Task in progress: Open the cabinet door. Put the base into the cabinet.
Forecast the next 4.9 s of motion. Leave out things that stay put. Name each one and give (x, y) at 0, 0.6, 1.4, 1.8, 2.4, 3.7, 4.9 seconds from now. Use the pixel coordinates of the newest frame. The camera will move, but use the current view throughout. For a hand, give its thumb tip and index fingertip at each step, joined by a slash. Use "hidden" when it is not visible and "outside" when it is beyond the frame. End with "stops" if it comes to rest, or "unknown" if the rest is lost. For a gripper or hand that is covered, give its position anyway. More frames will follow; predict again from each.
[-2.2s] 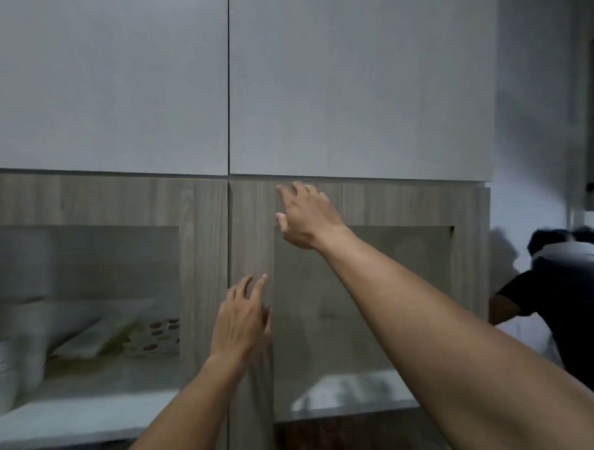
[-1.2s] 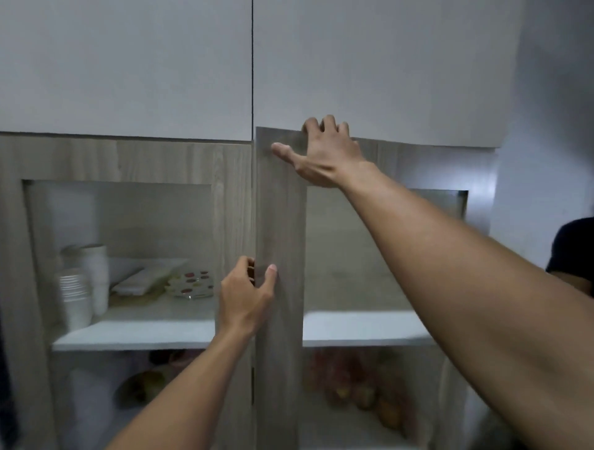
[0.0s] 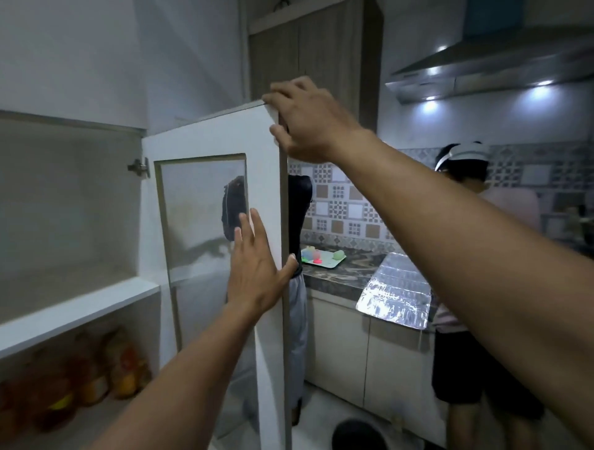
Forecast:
wooden cabinet door with glass pane: (210, 292) (245, 266) (255, 257) (267, 264) (190, 263) stops
left hand: (295, 253)/(249, 209) (339, 234)/(301, 201) (344, 227)/(312, 198) (266, 218)/(248, 193) outside unknown
right hand: (273, 125)/(269, 96) (333, 146)/(320, 117) (338, 153)/(326, 124) (288, 163)/(276, 133) outside unknown

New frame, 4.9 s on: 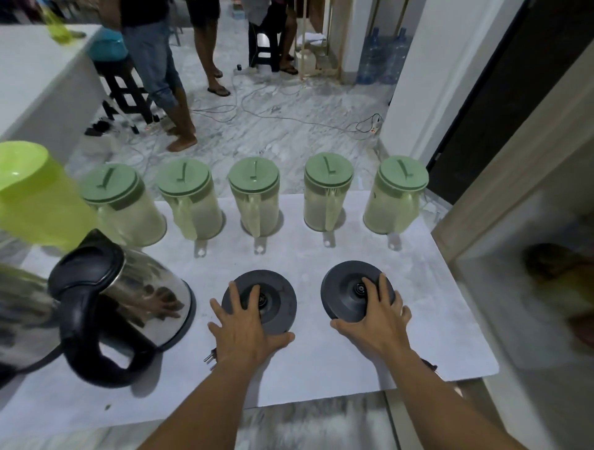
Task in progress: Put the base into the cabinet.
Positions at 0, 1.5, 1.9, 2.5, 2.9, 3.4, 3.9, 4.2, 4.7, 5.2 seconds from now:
round black kettle base: (260, 302) (269, 286) (153, 352) hidden hidden hidden hidden hidden hidden hidden
round black kettle base: (357, 292) (409, 284) (562, 358) hidden hidden hidden hidden hidden hidden hidden
left hand: (294, 334)/(255, 285) (312, 310)/(280, 249) (338, 318)/(317, 210) unknown
right hand: (333, 320)/(365, 280) (370, 318)/(413, 272) (454, 381)/(572, 324) unknown

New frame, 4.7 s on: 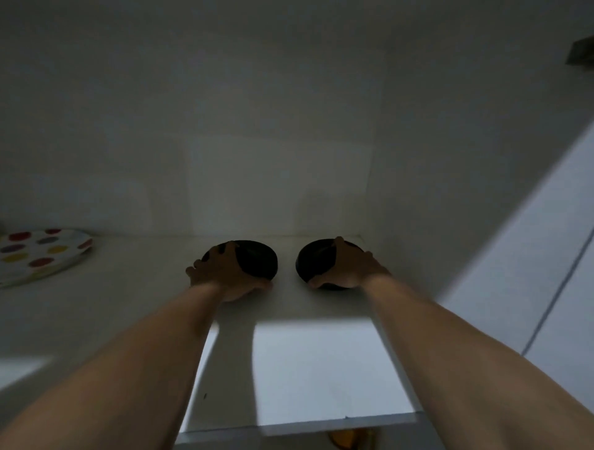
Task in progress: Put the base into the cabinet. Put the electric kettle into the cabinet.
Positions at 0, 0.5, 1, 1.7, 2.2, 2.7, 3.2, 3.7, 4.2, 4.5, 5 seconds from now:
round black kettle base: (243, 261) (254, 254) (259, 249) (248, 259) stops
round black kettle base: (329, 263) (321, 254) (323, 250) (341, 281) stops
left hand: (274, 286)/(238, 248) (284, 267)/(251, 244) (282, 252)/(250, 225) (160, 299)/(131, 255) unknown
right hand: (306, 286)/(335, 237) (303, 267)/(327, 241) (310, 254)/(335, 233) (230, 285)/(263, 233) unknown

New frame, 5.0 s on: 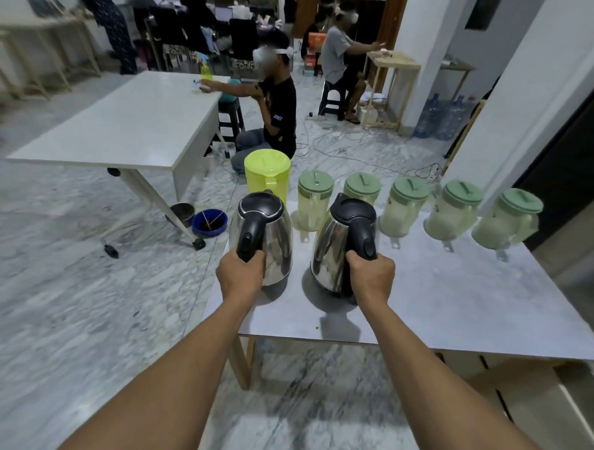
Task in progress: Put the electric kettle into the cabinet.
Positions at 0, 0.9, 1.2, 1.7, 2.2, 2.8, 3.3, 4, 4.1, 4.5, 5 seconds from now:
steel electric kettle with silver-rimmed lid: (261, 239) (575, 139) outside hidden hidden hidden hidden hidden hidden hidden hidden
left hand: (258, 252)/(257, 256) (540, 119)/(517, 146) outside unknown
right hand: (351, 257)/(358, 269) outside unknown

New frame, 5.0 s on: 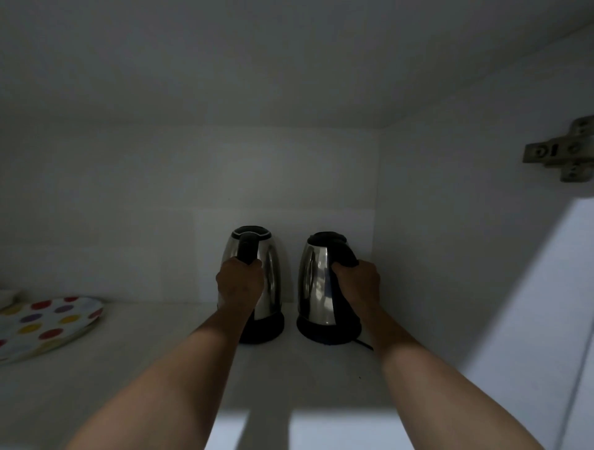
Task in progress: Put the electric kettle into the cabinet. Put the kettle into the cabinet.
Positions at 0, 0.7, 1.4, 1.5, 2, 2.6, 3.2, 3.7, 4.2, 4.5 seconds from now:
steel electric kettle with black lid: (329, 284) (328, 285) (330, 284) (329, 285) (315, 321) stops
left hand: (255, 261)/(250, 270) (259, 266)/(254, 277) (284, 262)/(259, 266) (283, 268)/(256, 267) (265, 265)/(242, 252) outside unknown
right hand: (335, 264)/(339, 273) (336, 266)/(340, 275) (336, 263)/(357, 271) (334, 266)/(358, 269) (322, 267)/(345, 250) (126, 357)/(190, 302) unknown

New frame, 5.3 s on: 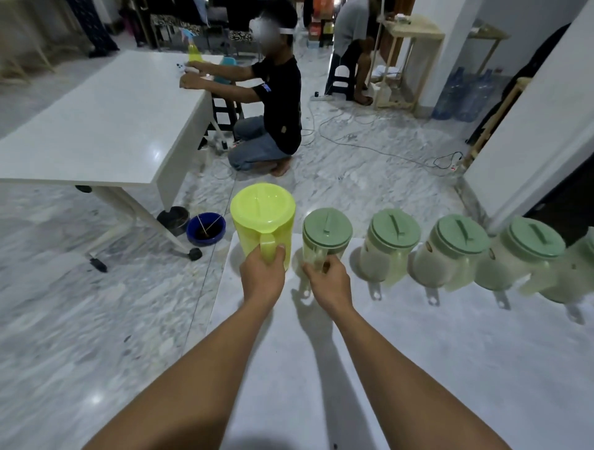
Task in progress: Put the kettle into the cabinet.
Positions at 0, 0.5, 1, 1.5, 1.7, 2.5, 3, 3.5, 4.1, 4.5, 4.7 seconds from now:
large yellow-green plastic pitcher: (264, 225) (249, 230) (236, 192) (345, 129) outside hidden hidden hidden hidden hidden hidden
small translucent pitcher with green lid: (326, 242) (323, 241) (337, 214) outside outside hidden hidden hidden hidden hidden hidden
left hand: (280, 242)/(278, 251) (262, 236)/(262, 250) (250, 193)/(244, 214) (385, 61)/(350, 126) unknown
right hand: (305, 262)/(316, 265) (315, 259)/(319, 260) (330, 224)/(332, 231) outside unknown

